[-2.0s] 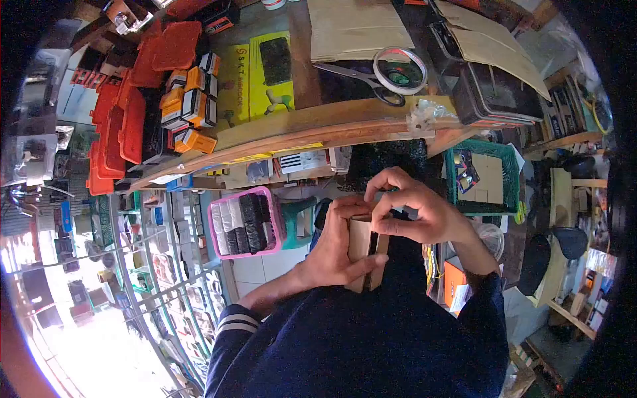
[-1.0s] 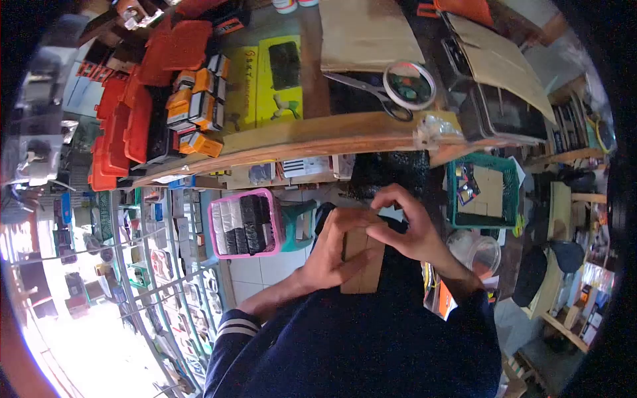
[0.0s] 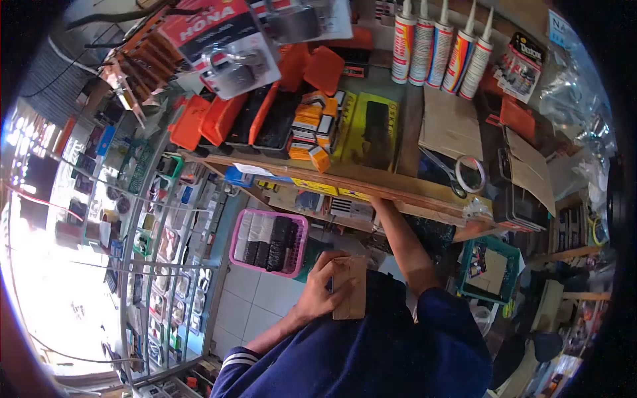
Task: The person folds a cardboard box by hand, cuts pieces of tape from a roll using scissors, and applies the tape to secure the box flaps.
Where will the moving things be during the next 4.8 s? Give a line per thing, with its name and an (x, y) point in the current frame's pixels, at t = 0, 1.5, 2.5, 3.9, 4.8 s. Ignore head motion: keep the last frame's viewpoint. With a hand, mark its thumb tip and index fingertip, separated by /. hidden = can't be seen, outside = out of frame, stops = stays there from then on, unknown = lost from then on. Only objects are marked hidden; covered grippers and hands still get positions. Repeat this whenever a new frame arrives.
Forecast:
small cardboard box: (349, 288) (320, 280) (376, 238) (428, 273) (429, 249)
left hand: (355, 282)/(349, 265) (337, 288)/(317, 257) (367, 262)/(374, 220) (412, 297)/(453, 264) (409, 270)/(422, 224)
right hand: (353, 164)/(364, 150) (346, 203)/(357, 182) (391, 262)/(398, 221) (396, 294)/(398, 235) (403, 270)/(419, 232)

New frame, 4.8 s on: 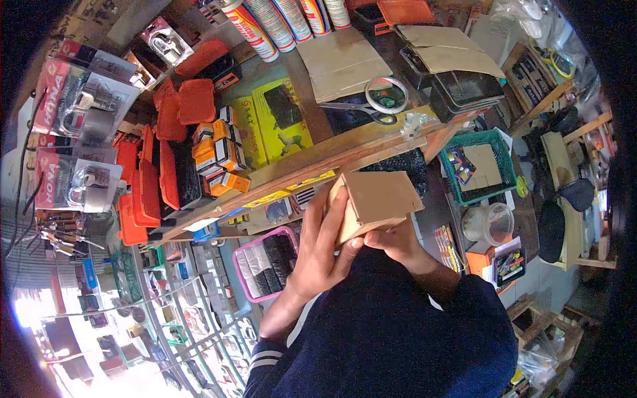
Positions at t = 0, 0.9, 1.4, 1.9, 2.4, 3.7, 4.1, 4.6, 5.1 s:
small cardboard box: (374, 205) (348, 194) (313, 184) (289, 112) (288, 113) (279, 126) stops
roll of clear tape: (386, 95) (386, 95) (386, 95) (384, 95) (369, 96) (314, 227) (320, 222) (327, 221) (345, 246)
left hand: (365, 239)/(343, 188) (331, 231)/(289, 185) (298, 214)/(255, 186) (300, 126)/(280, 92) (293, 128)/(271, 89) (294, 264)/(275, 250) (306, 260)/(290, 243) (318, 255)/(305, 238) (335, 254)/(326, 234)
right hand: (361, 242)/(360, 191) (354, 229)/(355, 207) (327, 218)/(330, 194) (395, 105)/(395, 90) (385, 115)/(384, 110) (329, 272)/(333, 247) (349, 269)/(346, 241) (354, 252)/(356, 235) (362, 254)/(357, 255)

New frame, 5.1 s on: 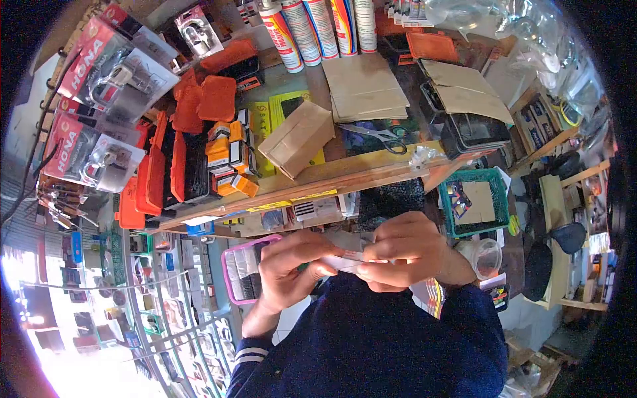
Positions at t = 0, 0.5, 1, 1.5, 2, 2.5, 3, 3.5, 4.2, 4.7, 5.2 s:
roll of clear tape: (346, 263) (360, 260) (363, 258) (365, 271) (354, 282) (335, 286) (330, 291) (335, 298) (339, 305) (332, 308) (326, 302)
black-handled scissors: (379, 136) (379, 136) (379, 136) (379, 136) (379, 136) (379, 136) (379, 136) (379, 136) (379, 136) (380, 135) (415, 155)
left hand: (340, 268)/(334, 249) (355, 268)/(351, 249) (354, 262)/(351, 245) (346, 270)/(342, 254) (336, 274)/(335, 260) (319, 272)/(323, 262) (327, 276)/(329, 251) (347, 297)/(342, 279) (347, 289)/(346, 282) (332, 283)/(334, 282) (291, 271)/(337, 285)
right hand: (364, 271)/(362, 271) (374, 267)/(382, 264) (371, 266)/(375, 263) (363, 283)/(373, 271) (372, 283)/(366, 253) (353, 271)/(364, 276) (349, 269)/(346, 267) (352, 275)/(350, 270) (342, 272)/(337, 251) (395, 140)/(388, 124) (433, 185)/(427, 153)

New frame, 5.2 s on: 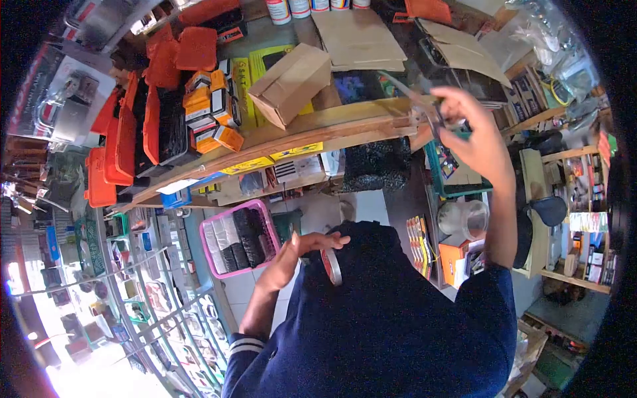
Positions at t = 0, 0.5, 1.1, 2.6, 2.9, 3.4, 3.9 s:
roll of clear tape: (330, 265) (339, 263) (340, 265) (360, 101) stops
black-handled scissors: (422, 102) (380, 253) (358, 252) hidden hidden hidden hidden
cut strip of clear tape: hidden hidden hidden (381, 69) (388, 66) (371, 52) (321, 41)
left hand: (289, 232)/(339, 245) (287, 215)/(352, 249) (277, 225)/(350, 249) (398, 119)/(378, 61) (407, 151)/(386, 67) (326, 80)/(292, 32) (306, 81)/(288, 56)
right hand: (440, 135)/(435, 101) (402, 282)/(389, 249) (388, 282)/(372, 247) (406, 73)/(400, 58) (407, 80)/(400, 55) (377, 53)/(388, 33) (327, 52)/(331, 31)

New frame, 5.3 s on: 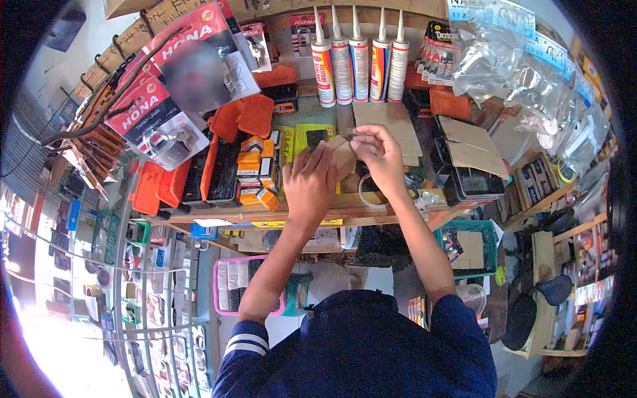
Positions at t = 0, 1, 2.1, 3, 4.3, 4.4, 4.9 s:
small cardboard box: (328, 163) (340, 189) (336, 192) (340, 199) (333, 205) stops
cut strip of clear tape: (348, 137) (328, 151) (378, 194) (381, 207) (379, 213) stops
left hand: (332, 162)/(326, 150) (349, 210)/(340, 176) (349, 220)/(316, 172) (351, 227)/(323, 185) unknown
right hand: (353, 145)/(358, 130) (332, 155)/(331, 136) (381, 203)/(388, 189) (375, 214)/(389, 201) (377, 214)/(387, 207) (384, 214)/(391, 207) (372, 220)/(385, 208)

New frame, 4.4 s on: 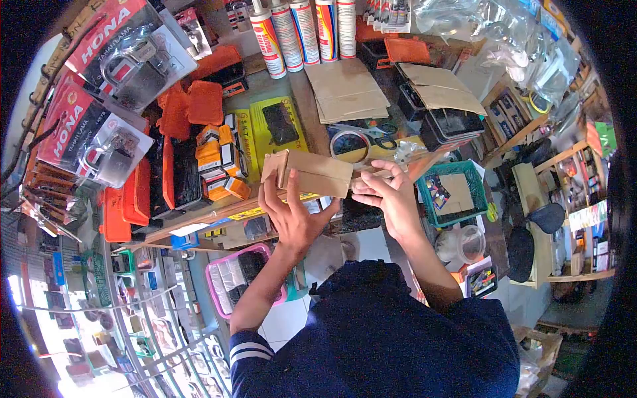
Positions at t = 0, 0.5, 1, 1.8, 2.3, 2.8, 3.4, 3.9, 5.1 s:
small cardboard box: (309, 176) (309, 175) (309, 175) (309, 179) (302, 165) (302, 161) (304, 161) (305, 162) (302, 155)
cut strip of clear tape: (360, 171) (359, 173) (359, 175) (356, 177) (338, 167) (326, 158) (320, 160) stops
left hand: (332, 198)/(294, 170) (334, 198)/(292, 170) (335, 200)/(292, 170) (333, 198)/(293, 175) (328, 188)/(274, 152) (321, 187)/(277, 142) (318, 183)/(277, 143) (319, 168)/(276, 137) (313, 169)/(277, 134)
right hand: (366, 174)/(371, 164) (355, 183)/(364, 166) (351, 181)/(369, 162) (348, 181)/(365, 167) (346, 171)/(346, 166) (345, 162)/(338, 154) (341, 167)/(329, 164) (340, 171)/(330, 165) (333, 172)/(332, 167)

